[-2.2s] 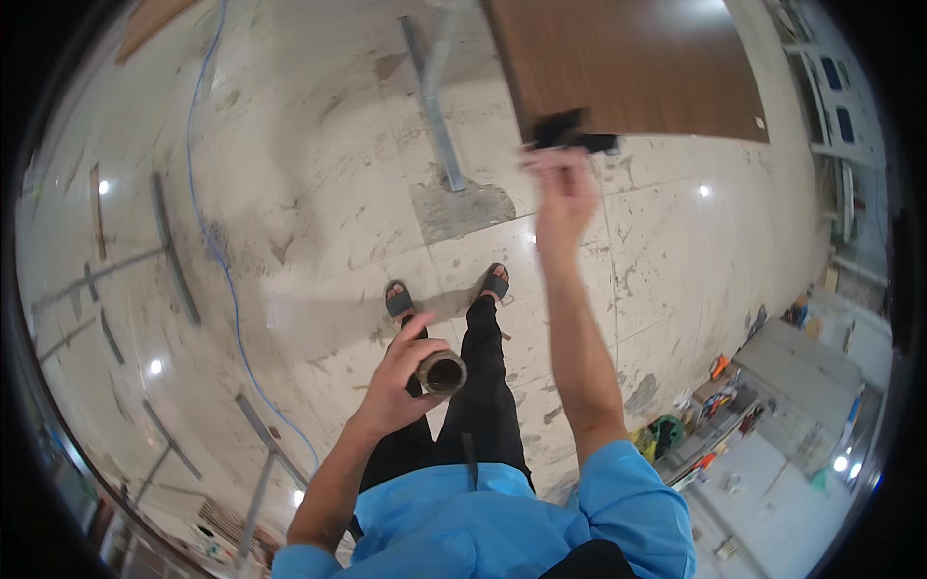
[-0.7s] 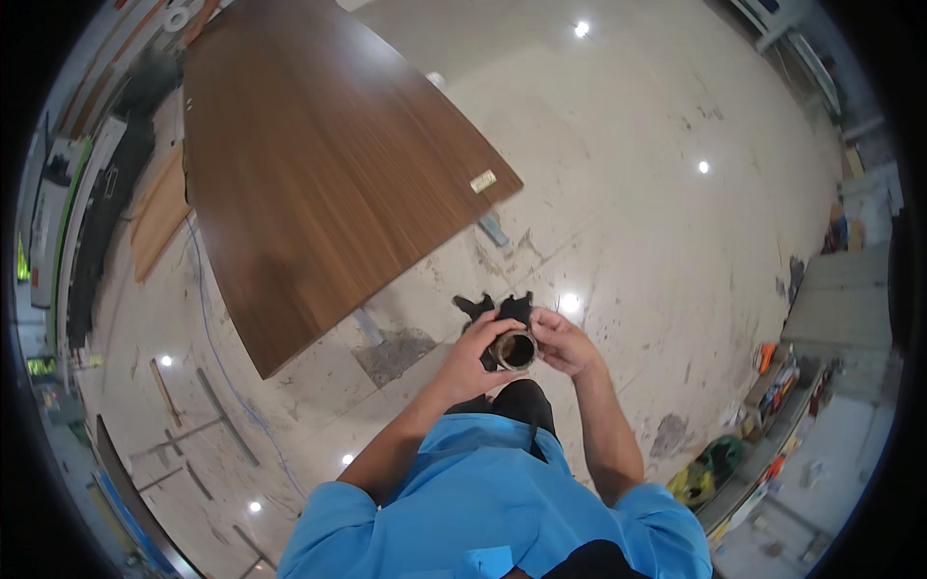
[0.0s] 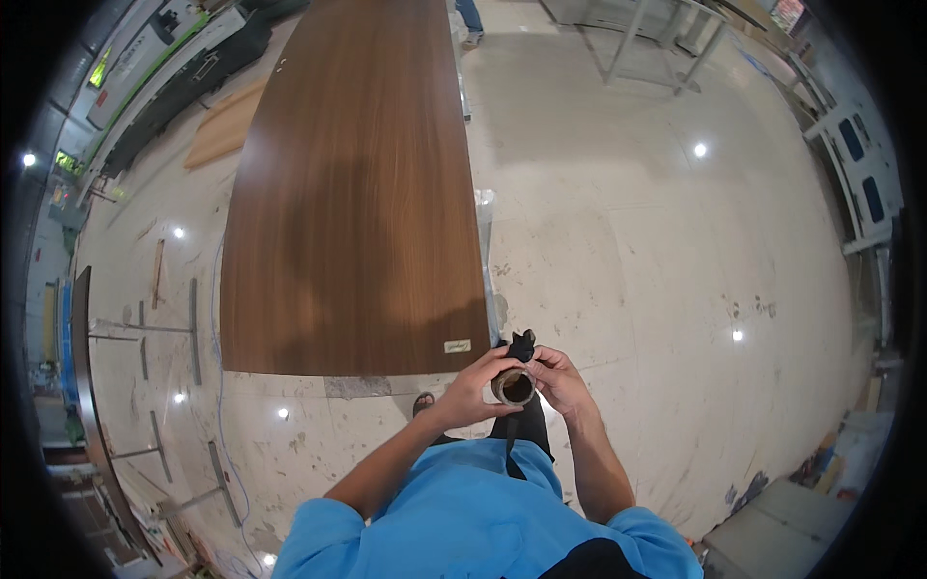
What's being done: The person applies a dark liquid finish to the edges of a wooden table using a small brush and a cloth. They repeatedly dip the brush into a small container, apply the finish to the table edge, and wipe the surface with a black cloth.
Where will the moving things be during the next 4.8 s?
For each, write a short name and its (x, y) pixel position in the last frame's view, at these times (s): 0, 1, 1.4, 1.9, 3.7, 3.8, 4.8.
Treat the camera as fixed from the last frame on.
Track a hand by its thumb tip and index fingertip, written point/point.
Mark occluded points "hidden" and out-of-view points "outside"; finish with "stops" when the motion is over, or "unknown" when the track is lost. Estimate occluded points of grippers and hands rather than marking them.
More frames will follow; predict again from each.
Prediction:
small open jar: (514, 386) (487, 466) (489, 486) (498, 443) (481, 432) (480, 432) (461, 436)
black cloth: (520, 347) (530, 410) (488, 437) (494, 410) (472, 406) (472, 406) (456, 408)
small thin brush: hidden hidden (506, 428) (531, 404) (500, 437) (499, 437) (487, 367)
left hand: (519, 409)/(523, 365) (504, 473)/(484, 441) (501, 495)/(491, 468) (505, 455)/(497, 427) (488, 444)/(475, 416) (487, 443)/(475, 416) (475, 446)/(455, 418)
right hand: (531, 358)/(529, 360) (489, 430)/(490, 427) (505, 438)/(503, 438) (529, 419)/(530, 415) (518, 444)/(516, 442) (518, 443)/(515, 442) (487, 377)/(486, 375)

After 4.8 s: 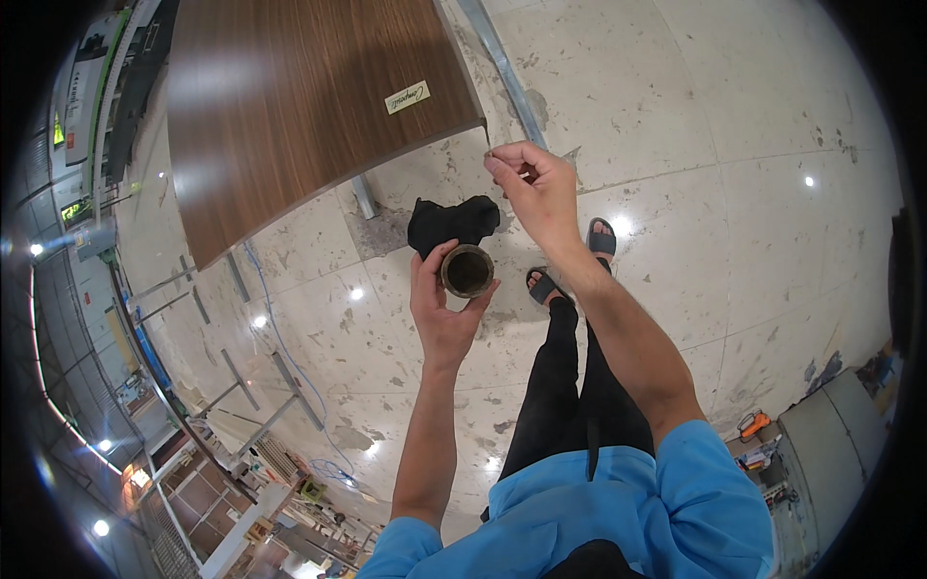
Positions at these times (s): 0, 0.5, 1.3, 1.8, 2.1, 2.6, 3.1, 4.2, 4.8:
small open jar: (466, 271) (468, 271) (466, 274) (468, 275) (472, 275) (513, 288) (487, 289) (524, 304) (519, 293)
black cloth: (450, 224) (454, 222) (452, 225) (452, 224) (456, 224) (489, 221) (501, 111) (481, 81) (492, 80)
small thin brush: (488, 143) (488, 142) (488, 139) (496, 140) (499, 147) (524, 186) (501, 114) (448, 92) (450, 59)
left hand: (496, 285)/(450, 241) (498, 285)/(454, 242) (495, 288)/(452, 244) (497, 287)/(454, 246) (501, 289)/(461, 247) (527, 310)/(506, 251) (519, 305)/(481, 252) (567, 330)/(517, 266) (564, 317)/(510, 252)
right hand: (491, 161)/(491, 158) (492, 162)/(491, 161) (491, 165)/(489, 164) (495, 165)/(495, 166) (496, 171)/(497, 170) (525, 209)/(522, 212) (498, 124)/(495, 124) (462, 104)/(458, 110) (463, 76)/(453, 77)

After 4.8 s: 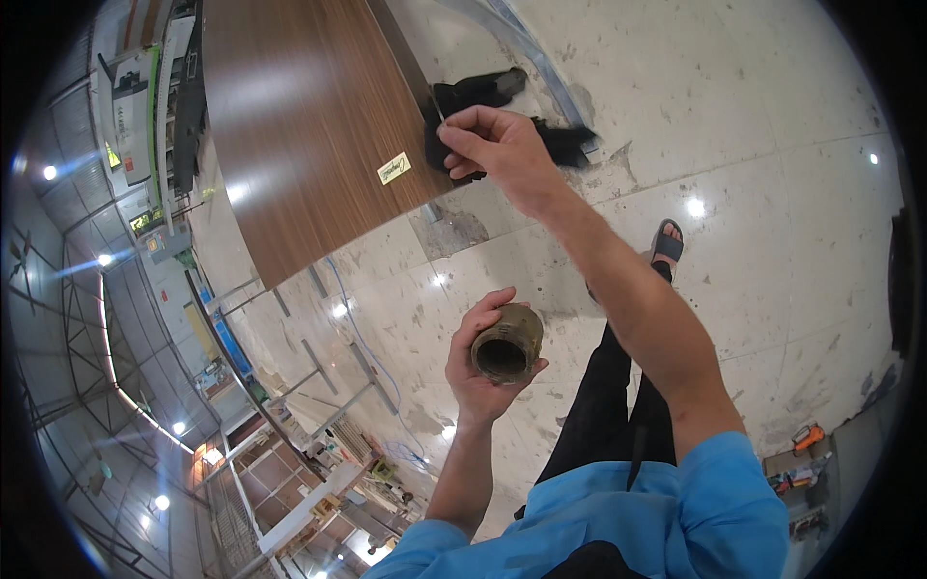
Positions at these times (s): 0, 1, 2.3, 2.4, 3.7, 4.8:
black cloth: (485, 124) (454, 90) hidden hidden hidden hidden
small thin brush: (439, 111) (428, 78) hidden hidden hidden hidden
right hand: (453, 128)/(447, 127) (437, 105)/(431, 113) unknown

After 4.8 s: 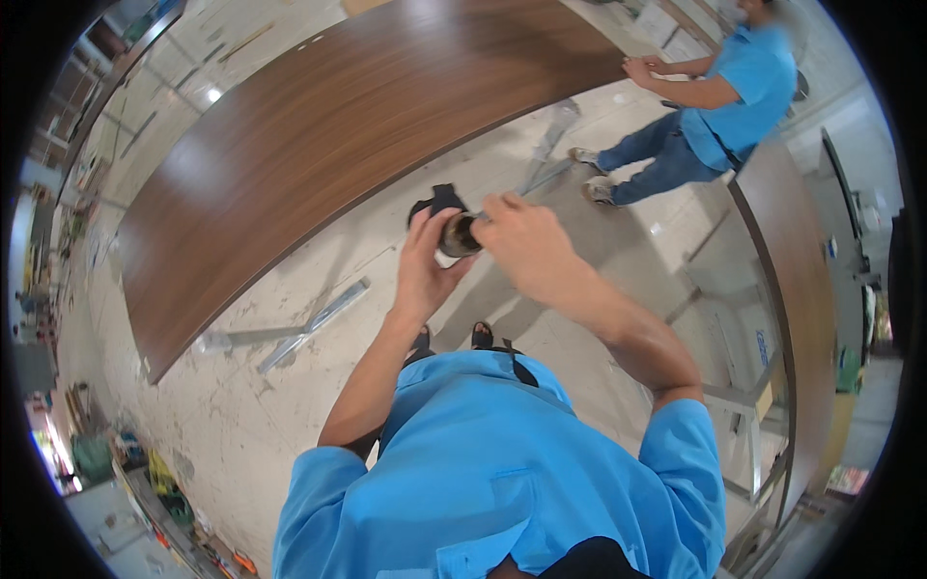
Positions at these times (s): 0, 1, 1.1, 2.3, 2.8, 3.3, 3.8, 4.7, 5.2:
small open jar: (462, 234) (496, 215) (496, 215) (439, 284) (440, 285) (441, 291) (435, 298) (422, 309) (417, 315)
black cloth: (437, 206) (480, 187) (482, 184) (441, 256) (443, 249) (444, 256) (434, 265) (419, 274) (413, 279)
small thin brush: (477, 219) (517, 216) (518, 218) (496, 133) (480, 141) (465, 148) (475, 146) (469, 146) (449, 155)
left hand: (472, 257)/(457, 212) (507, 236)/(489, 193) (507, 236)/(491, 193) (453, 298)/(435, 266) (458, 299)/(438, 269) (459, 306)/(439, 275) (454, 311)/(433, 281) (440, 322)/(417, 292) (435, 327)/(410, 298)
right hand: (501, 241)/(491, 234) (533, 228)/(532, 223) (534, 226)/(533, 220) (497, 143)/(496, 139) (481, 147)/(479, 145) (472, 153)/(471, 151) (478, 152)/(476, 150) (468, 158)/(468, 156) (449, 167)/(449, 165)

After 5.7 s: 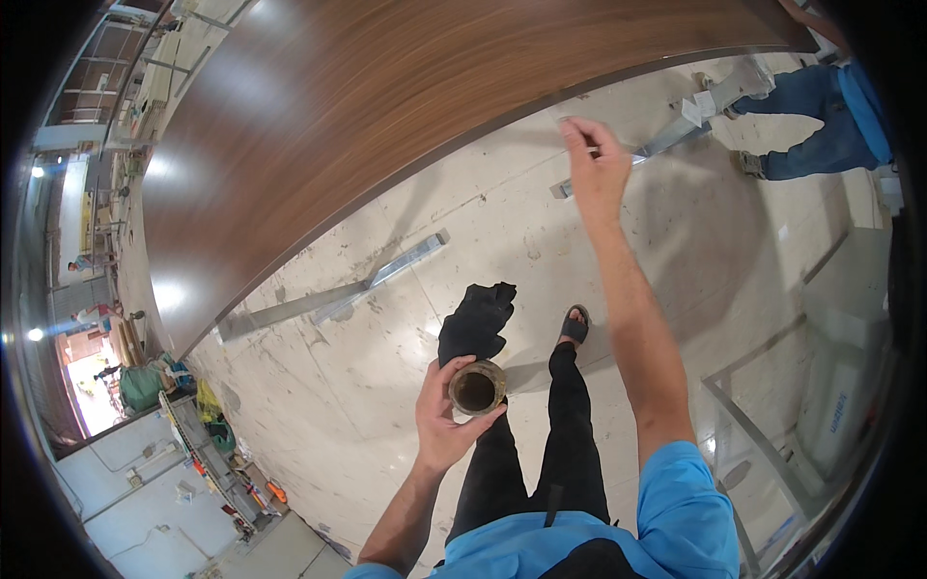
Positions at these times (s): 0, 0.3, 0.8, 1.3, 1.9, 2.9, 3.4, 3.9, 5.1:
small open jar: (477, 388) (465, 399) (449, 409) (453, 404) (493, 381) (439, 405) (426, 415) (419, 416) (405, 423)
black cloth: (477, 323) (461, 337) (447, 348) (463, 336) (508, 310) (427, 344) (415, 354) (407, 360) (392, 371)
small thin brush: (559, 111) (442, 172) (441, 180) (491, 156) (570, 109) (441, 178) (546, 121) (471, 149) (439, 170)
left hand: (505, 408)/(472, 358) (491, 418)/(456, 369) (477, 428)/(442, 381) (484, 426)/(452, 374) (520, 406)/(490, 347) (467, 422)/(430, 377) (453, 432)/(416, 386) (445, 432)/(406, 388) (432, 437)/(393, 398)
right hand: (554, 131)/(552, 124) (469, 181)/(470, 175) (475, 183)/(474, 174) (525, 154)/(525, 146) (600, 117)/(600, 109) (464, 185)/(467, 177) (543, 140)/(546, 136) (469, 175)/(470, 169) (434, 193)/(440, 189)

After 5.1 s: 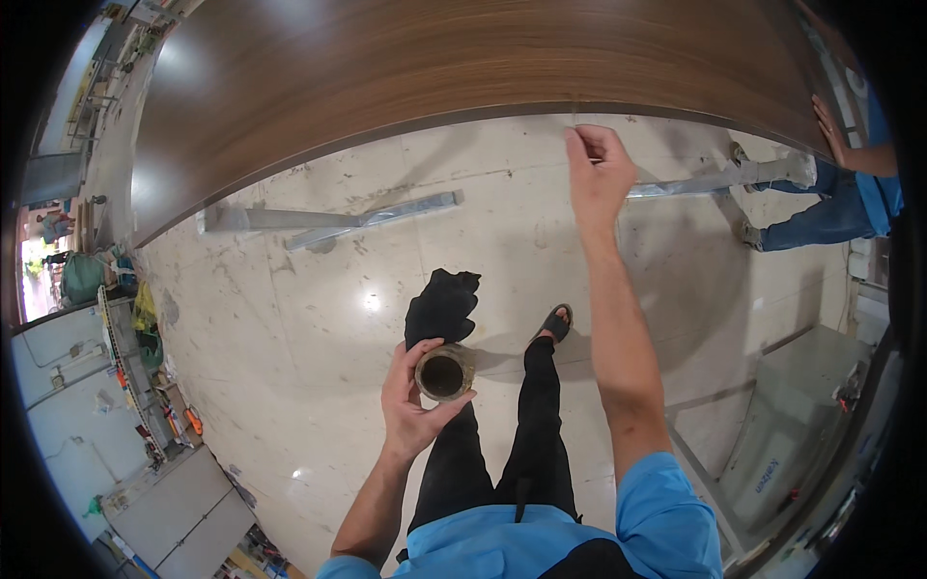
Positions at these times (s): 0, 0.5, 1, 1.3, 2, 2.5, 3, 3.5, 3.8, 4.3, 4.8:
small open jar: (443, 373) (438, 366) (444, 365) (439, 365) (424, 367) (417, 366) (413, 365) (402, 368) (397, 369) (385, 370) (393, 345)
black cloth: (442, 307) (435, 300) (443, 298) (436, 299) (418, 301) (410, 304) (404, 306) (396, 308) (389, 310) (383, 308) (389, 292)
small thin brush: (574, 116) (562, 116) (507, 120) (557, 116) (540, 111) (493, 119) (459, 125) (414, 134) (526, 109) (572, 107) (452, 169)
left hand: (472, 395)/(435, 340) (466, 388)/(431, 333) (470, 388)/(433, 331) (467, 388)/(431, 333) (454, 387)/(413, 334) (447, 387)/(408, 336) (441, 387)/(400, 337) (434, 388)/(392, 339) (427, 388)/(384, 340) (419, 388)/(376, 341) (424, 367)/(383, 317)
right hand: (559, 133)/(564, 133) (561, 137)/(562, 131) (527, 144)/(528, 140) (555, 133)/(557, 132) (520, 134)/(525, 134) (494, 135)/(495, 133) (472, 138)/(476, 137) (430, 152)/(430, 149) (505, 133)/(508, 132) (556, 129)/(554, 130) (451, 208)/(452, 203)

